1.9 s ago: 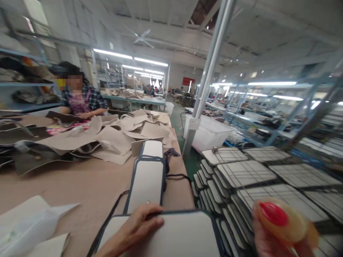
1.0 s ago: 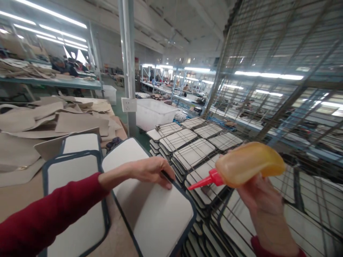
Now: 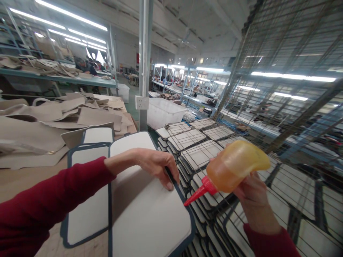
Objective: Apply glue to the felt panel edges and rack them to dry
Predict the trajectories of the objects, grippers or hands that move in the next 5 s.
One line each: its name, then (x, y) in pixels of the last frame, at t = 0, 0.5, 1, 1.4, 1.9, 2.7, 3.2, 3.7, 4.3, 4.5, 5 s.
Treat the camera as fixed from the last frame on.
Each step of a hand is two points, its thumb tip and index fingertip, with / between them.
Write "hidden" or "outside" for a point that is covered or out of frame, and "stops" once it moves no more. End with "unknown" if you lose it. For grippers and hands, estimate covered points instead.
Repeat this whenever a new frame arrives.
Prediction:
glue squeeze bottle with red nozzle: (234, 166) (237, 170) (244, 170) (243, 170) (241, 173) (237, 187) (270, 155) (249, 144) (241, 145) (242, 143) (234, 152)
white felt panel with dark blue border: (148, 198) (141, 197) (138, 190) (139, 193) (138, 189) (135, 174) (165, 180) (163, 183) (161, 184) (161, 184) (156, 187)
left hand: (171, 192)/(180, 196) (168, 189)/(173, 190) (163, 173)/(162, 174) (163, 165)/(159, 168) (162, 160)/(161, 163) (156, 147)/(156, 149) (155, 155)/(156, 159) (151, 165)/(154, 168) (148, 167)/(152, 171) (148, 167)/(152, 170) (144, 167)/(146, 167)
right hand: (244, 172)/(234, 152) (245, 172)/(236, 148) (250, 177)/(254, 160) (246, 174)/(252, 168) (244, 179)/(252, 164) (244, 191)/(239, 173) (276, 161)/(275, 150) (253, 148)/(260, 138) (246, 149)/(251, 137) (247, 147)/(251, 136) (238, 156)/(245, 146)

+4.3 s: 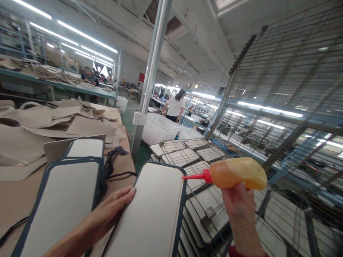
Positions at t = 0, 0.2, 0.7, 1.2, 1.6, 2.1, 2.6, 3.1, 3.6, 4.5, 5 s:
glue squeeze bottle with red nozzle: (235, 173) (236, 171) (228, 180) (214, 185) (210, 189) (209, 196) (211, 202) (208, 207) (230, 188) (213, 180) (208, 198)
white felt panel with dark blue border: (152, 214) (152, 214) (146, 217) (137, 223) (134, 221) (135, 215) (137, 204) (138, 187) (138, 186) (137, 202) (136, 195)
left hand: (140, 192)/(143, 196) (140, 192)/(144, 194) (135, 192)/(136, 190) (134, 181)/(134, 184) (137, 171)/(134, 176) (137, 161)/(136, 164) (136, 157)/(137, 158) (132, 151)/(136, 152) (131, 146)/(132, 148) (140, 150)/(139, 152) (135, 149)/(137, 150)
right hand: (240, 178)/(243, 166) (240, 177)/(243, 165) (232, 185)/(238, 174) (218, 189)/(224, 179) (214, 193)/(217, 183) (214, 201)/(217, 187) (216, 209)/(218, 190) (212, 213)/(212, 195) (237, 195)/(231, 180) (217, 185)/(223, 174) (212, 205)/(214, 188)

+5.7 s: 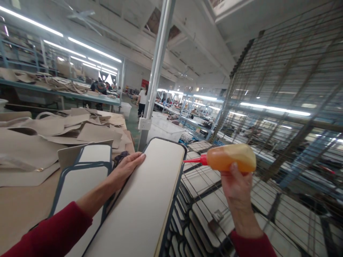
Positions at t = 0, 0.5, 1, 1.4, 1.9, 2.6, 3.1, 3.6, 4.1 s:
glue squeeze bottle with red nozzle: (229, 158) (222, 171) (213, 234) (227, 198) (220, 195) (208, 199) (187, 200) (197, 204) (199, 209)
white felt panel with dark blue border: (147, 200) (147, 202) (138, 191) (142, 179) (140, 183) (137, 168) (150, 175) (155, 182) (149, 194)
left hand: (148, 157)/(145, 161) (149, 157)/(146, 160) (136, 149)/(136, 152) (125, 149)/(127, 150) (121, 154)/(123, 154) (112, 157)/(114, 157) (124, 181)/(127, 174) (127, 166)/(114, 151) (158, 181)/(164, 170)
right hand: (231, 161)/(238, 152) (226, 175)/(230, 167) (222, 227)/(215, 210) (234, 200)/(231, 188) (224, 198)/(229, 187) (215, 204)/(208, 195) (196, 201)/(190, 196) (205, 207)/(200, 200) (211, 216)/(202, 207)

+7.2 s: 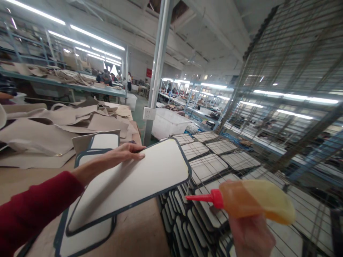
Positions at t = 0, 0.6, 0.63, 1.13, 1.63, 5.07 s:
glue squeeze bottle with red nozzle: (252, 200) (262, 183) (261, 182) (260, 185) (258, 187) hidden
white felt panel with dark blue border: (137, 183) (150, 192) (150, 192) (149, 193) (150, 193) (145, 181)
left hand: (146, 158)/(154, 155) (154, 169)/(157, 164) (154, 169)/(156, 164) (151, 172)/(157, 166) (152, 171)/(157, 166) (149, 152)/(146, 156)
right hand: (259, 207)/(251, 191) (264, 186)/(276, 178) (264, 185)/(276, 178) (263, 189)/(279, 178) (261, 192)/(277, 183) unknown

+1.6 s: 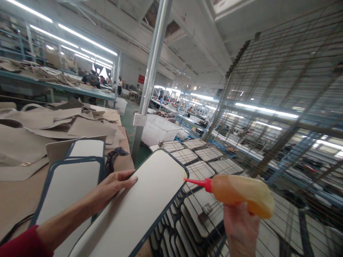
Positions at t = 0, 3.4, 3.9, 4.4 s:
glue squeeze bottle with red nozzle: (240, 193) hidden (234, 198) (242, 195)
white felt panel with dark blue border: (137, 205) (131, 192) (128, 202) (130, 206)
left hand: (140, 181)/(146, 175) (138, 160)/(135, 164) (131, 177)/(133, 171) (134, 183)/(136, 176)

